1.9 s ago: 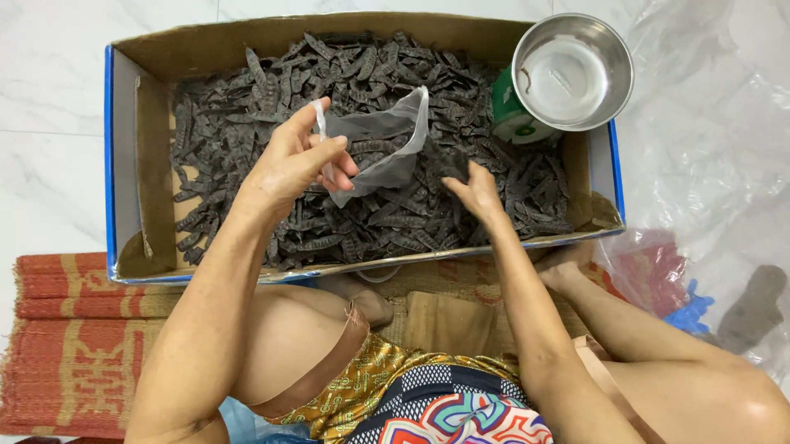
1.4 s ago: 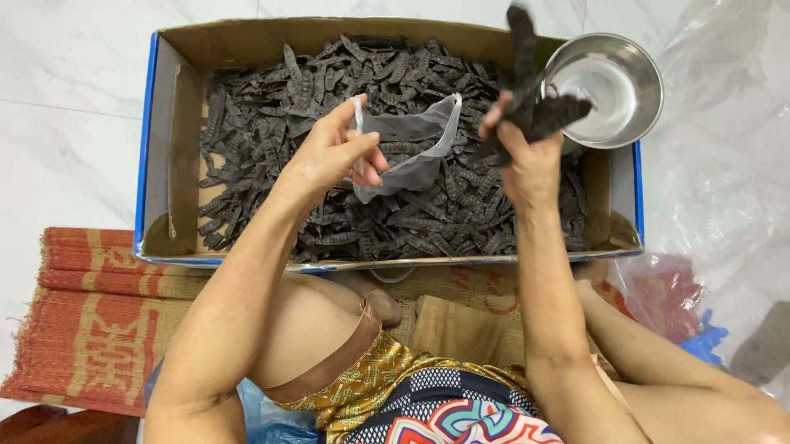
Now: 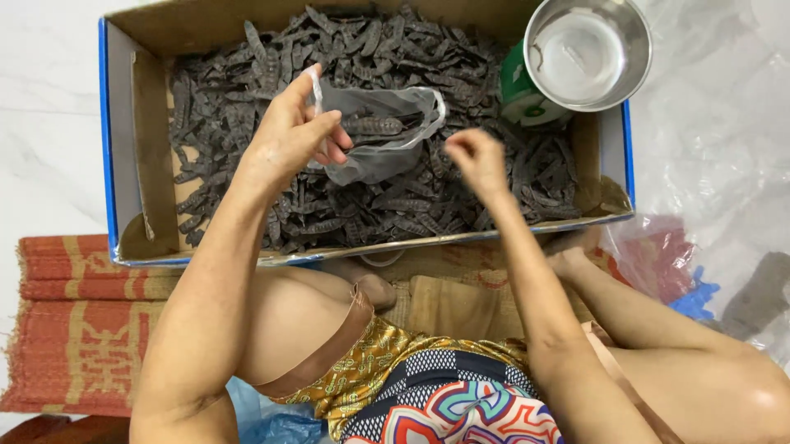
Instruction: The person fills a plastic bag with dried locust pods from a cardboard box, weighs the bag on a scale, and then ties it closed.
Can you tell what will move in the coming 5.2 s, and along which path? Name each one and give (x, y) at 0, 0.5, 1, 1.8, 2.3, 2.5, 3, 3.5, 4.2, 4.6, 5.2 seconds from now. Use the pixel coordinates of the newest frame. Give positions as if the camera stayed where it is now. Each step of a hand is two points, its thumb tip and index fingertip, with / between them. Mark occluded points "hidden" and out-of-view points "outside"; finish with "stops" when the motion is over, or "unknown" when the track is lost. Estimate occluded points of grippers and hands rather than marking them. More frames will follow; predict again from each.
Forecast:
translucent plastic bag: (380, 136) (376, 133) (374, 132) (375, 136) (379, 137) (378, 132) (376, 136) (371, 140) (364, 144) (376, 146) (376, 138)
handful of dried locust pods: hidden hidden hidden hidden hidden hidden (467, 176) (428, 68) (360, 122) hidden hidden
left hand: (334, 116)/(314, 65) (331, 113)/(306, 60) (334, 113)/(309, 60) (337, 115)/(312, 61) (340, 115)/(313, 62) (340, 117)/(312, 63) (334, 120)/(307, 66) (341, 125)/(321, 73) (325, 123)/(300, 74) (336, 129)/(324, 81) (336, 118)/(314, 67)
right hand: (445, 144)/(448, 138) (463, 147)/(469, 143) (489, 135)/(484, 136) (431, 161)/(452, 148) (419, 196)/(413, 181) (411, 191)/(402, 178) (462, 186)/(469, 173) (403, 83)/(397, 77) (377, 140)/(369, 112) (327, 127)/(322, 109) (426, 232)/(438, 215)

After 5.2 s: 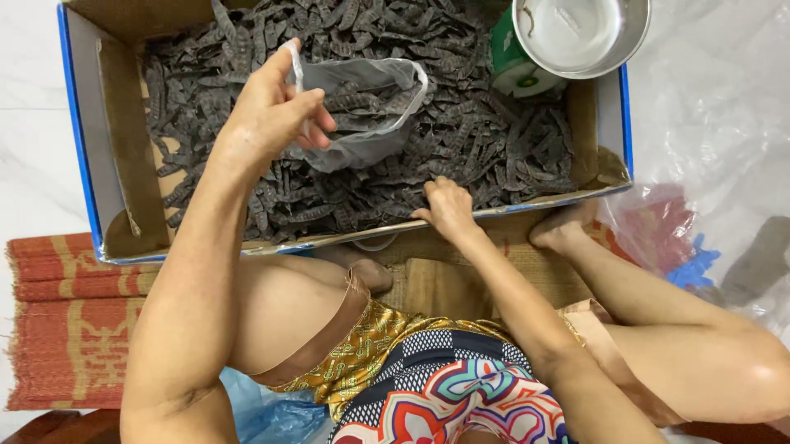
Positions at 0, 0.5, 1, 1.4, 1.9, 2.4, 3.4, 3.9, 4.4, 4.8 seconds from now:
handful of dried locust pods: hidden hidden hidden hidden hidden hidden (427, 178) (435, 71) (350, 109) hidden
right hand: (417, 213)/(430, 194) (413, 176)/(412, 167) (403, 209)/(403, 172) (423, 176)/(431, 160) (488, 127)/(478, 124) (446, 145)/(456, 138) (432, 178)/(432, 172) (419, 107)/(418, 88) (358, 124)/(345, 92) (382, 175)/(386, 164)

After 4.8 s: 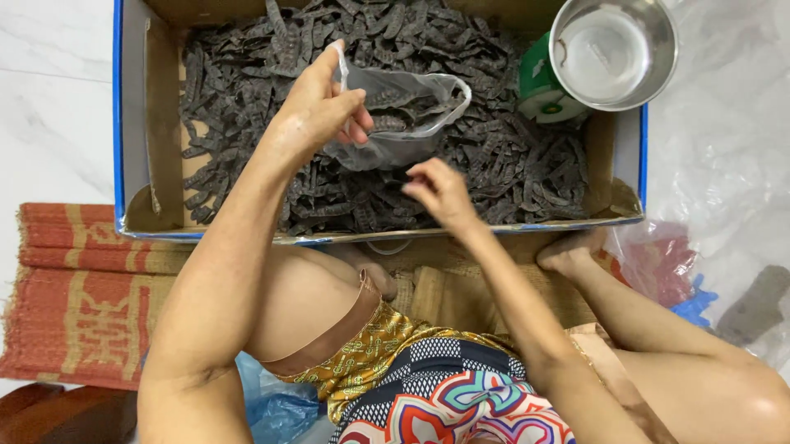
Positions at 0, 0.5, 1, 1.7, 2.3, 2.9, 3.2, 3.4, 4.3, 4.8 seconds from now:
handful of dried locust pods: hidden hidden hidden (468, 175) (391, 108) hidden hidden hidden hidden hidden
right hand: (407, 184)/(412, 173) (424, 177)/(426, 167) (451, 187)/(451, 178) (463, 182)/(463, 169) (396, 113)/(392, 92) (442, 214)/(443, 200) (448, 206)/(449, 194) (474, 178)/(476, 167) (465, 185)/(466, 164) (482, 174)/(482, 160)

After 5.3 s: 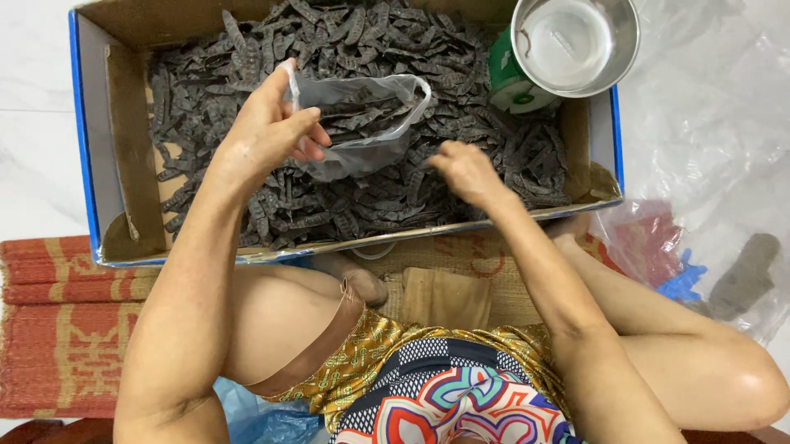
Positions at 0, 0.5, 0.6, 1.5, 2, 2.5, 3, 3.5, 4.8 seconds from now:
handful of dried locust pods: hidden (428, 170) (442, 158) (475, 135) (341, 131) hidden hidden hidden hidden
left hand: (312, 111)/(287, 56) (310, 114)/(285, 58) (310, 113)/(282, 58) (317, 114)/(293, 56) (319, 121)/(306, 68) (311, 112)/(294, 55) (311, 112)/(291, 57) (308, 110)/(289, 54) (305, 111)/(282, 55)
right hand: (443, 167)/(430, 161) (445, 177)/(445, 171) (450, 174)/(450, 160) (458, 151)/(464, 133) (338, 119)/(329, 108) (468, 108)/(467, 105) (440, 152)/(458, 140) (467, 187)/(459, 167) (458, 163)/(460, 144)

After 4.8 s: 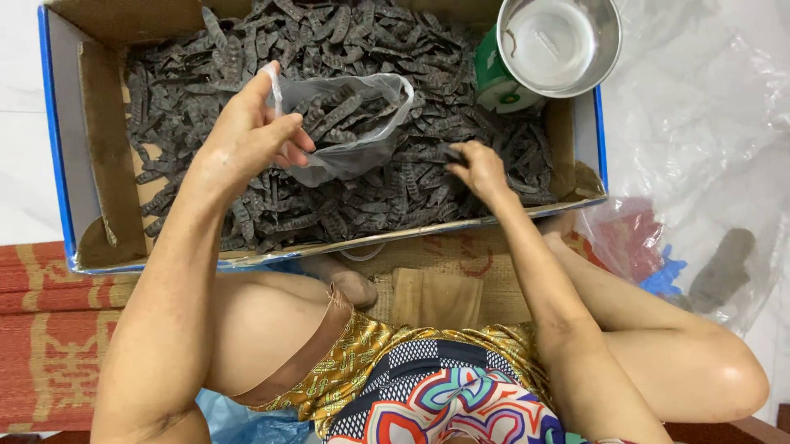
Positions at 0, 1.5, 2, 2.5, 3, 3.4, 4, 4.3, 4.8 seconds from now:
translucent plastic bag: (346, 127) (349, 130) (350, 130) (356, 130) (344, 135) (342, 138) (359, 132) (387, 122) (373, 111)
handful of dried locust pods: hidden hidden (421, 152) (464, 139) (336, 108) hidden hidden hidden hidden
left hand: (296, 117)/(271, 60) (304, 122)/(281, 61) (304, 122)/(281, 61) (308, 124)/(286, 64) (308, 126)/(287, 66) (311, 127)/(294, 68) (310, 116)/(312, 91) (331, 82)/(338, 90) (317, 52)/(324, 62)
right hand: (449, 166)/(450, 147) (444, 188)/(441, 166) (426, 171)/(427, 145) (452, 143)/(460, 132) (355, 107)/(348, 87) (332, 137)/(325, 92) (399, 107)/(405, 96) (435, 87)/(435, 67) (450, 76)/(455, 52)

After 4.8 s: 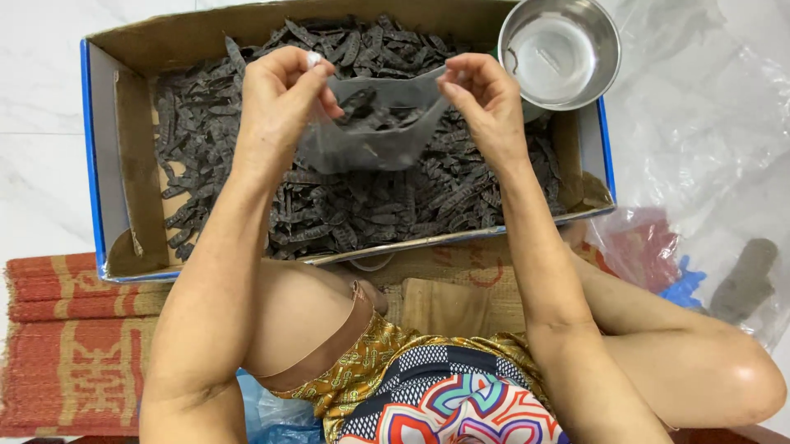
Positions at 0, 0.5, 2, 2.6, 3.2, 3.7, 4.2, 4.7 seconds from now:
translucent plastic bag: (377, 121) (364, 124) (365, 129) (411, 125) (558, 24) (559, 32) stops
left hand: (324, 68)/(330, 77) (306, 73)/(315, 83) (316, 88)/(327, 81) (443, 87)/(424, 70) (479, 113)/(480, 60) (435, 115)/(434, 76) (435, 116)/(433, 84) (414, 118)/(408, 90)
right hand: (448, 87)/(452, 65) (406, 202)/(421, 197) (416, 97)/(437, 87) (419, 79)/(419, 57) outside outside outside (541, 85)/(544, 76)

